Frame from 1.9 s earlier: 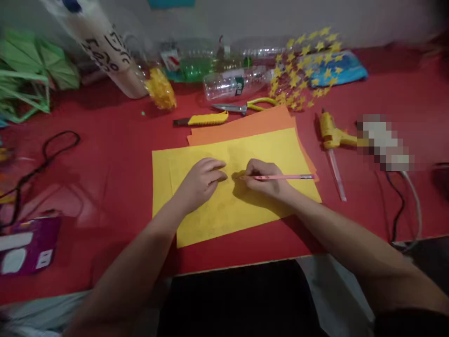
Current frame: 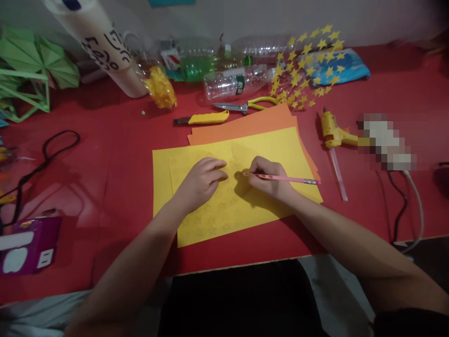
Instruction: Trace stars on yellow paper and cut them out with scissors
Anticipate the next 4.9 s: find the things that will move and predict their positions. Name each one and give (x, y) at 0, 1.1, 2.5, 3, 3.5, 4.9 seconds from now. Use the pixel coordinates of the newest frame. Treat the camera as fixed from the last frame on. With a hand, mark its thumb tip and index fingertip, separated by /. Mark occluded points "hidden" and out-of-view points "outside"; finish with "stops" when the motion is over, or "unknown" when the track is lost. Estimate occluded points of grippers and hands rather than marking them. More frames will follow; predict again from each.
pink pencil: (282, 178) (278, 187) (285, 177) (279, 177) (276, 178) (281, 175)
left hand: (218, 174)/(227, 180) (218, 174)/(227, 180) (219, 174)/(226, 167) (220, 176)/(227, 171) stops
right hand: (250, 177)/(255, 178) (244, 182)/(250, 186) (248, 174)/(252, 173) (246, 180)/(249, 183) (244, 182)/(247, 185) (248, 179)/(254, 180)

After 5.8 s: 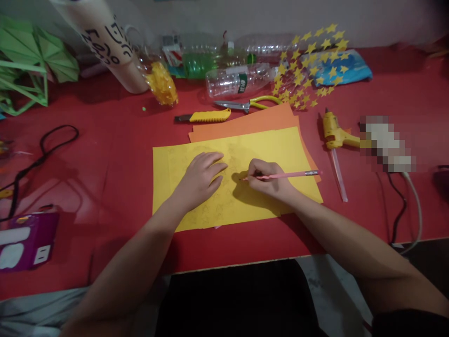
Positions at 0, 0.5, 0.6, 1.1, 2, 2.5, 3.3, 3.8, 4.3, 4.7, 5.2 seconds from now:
pink pencil: (283, 175) (278, 180) (277, 181) (275, 183) (282, 181) (281, 183) (278, 189) (291, 165) (279, 180) stops
right hand: (249, 179)/(255, 180) (244, 180)/(250, 183) (243, 180)/(249, 183) (241, 181)/(245, 184) (248, 180)/(254, 181) (246, 182)/(253, 183) (244, 185)/(248, 189) (253, 162)/(257, 171) (245, 182)/(250, 184) stops

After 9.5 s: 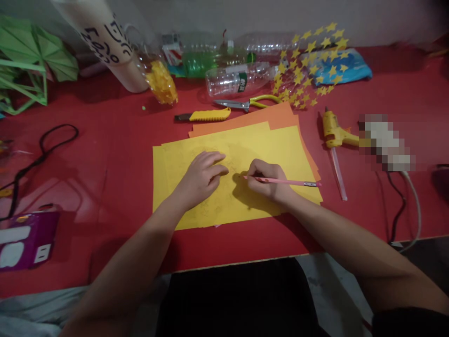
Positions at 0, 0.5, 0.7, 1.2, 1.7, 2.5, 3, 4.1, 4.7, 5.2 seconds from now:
pink pencil: (283, 181) (282, 183) (281, 185) (278, 189) (278, 185) (281, 177) (281, 184) stops
left hand: (218, 172)/(227, 175) (218, 172)/(227, 175) (218, 172)/(227, 175) (218, 172)/(227, 175) (218, 172)/(227, 175) (220, 173)/(227, 175) (220, 175)/(226, 169) (223, 180)/(227, 171) stops
right hand: (249, 180)/(253, 182) (248, 181)/(253, 183) (248, 184)/(252, 185) (243, 186)/(247, 189) (243, 184)/(248, 187) (244, 176)/(250, 180) (246, 186)/(246, 187) (243, 183)/(249, 187) (244, 182)/(249, 185) (246, 186)/(253, 187)

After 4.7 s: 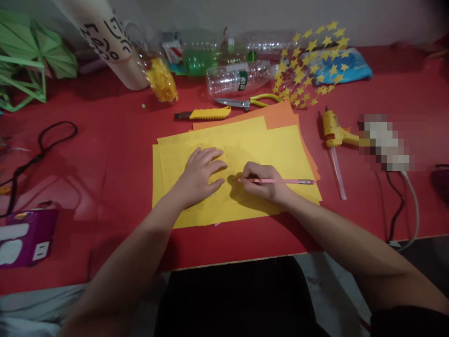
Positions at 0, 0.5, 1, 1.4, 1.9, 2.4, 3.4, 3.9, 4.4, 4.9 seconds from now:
pink pencil: (276, 181) (279, 180) (280, 181) (278, 182) (273, 184) (275, 185) (281, 183) (278, 189) (276, 192) (278, 187)
right hand: (243, 181)/(249, 184) (245, 184)/(252, 186) (246, 185)/(252, 187) (244, 185)/(251, 188) (239, 185)/(245, 188) (240, 185)/(246, 187) (246, 183)/(252, 185) (243, 187)/(247, 190) stops

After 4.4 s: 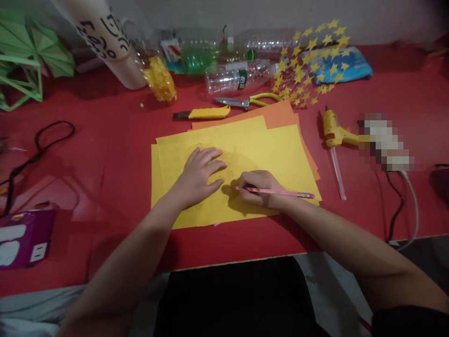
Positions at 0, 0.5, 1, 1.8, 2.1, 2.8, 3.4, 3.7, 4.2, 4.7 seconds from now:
pink pencil: (276, 192) (277, 187) (279, 190) (274, 186) (275, 185) (276, 183) (279, 181) (280, 182) (277, 182) (274, 185)

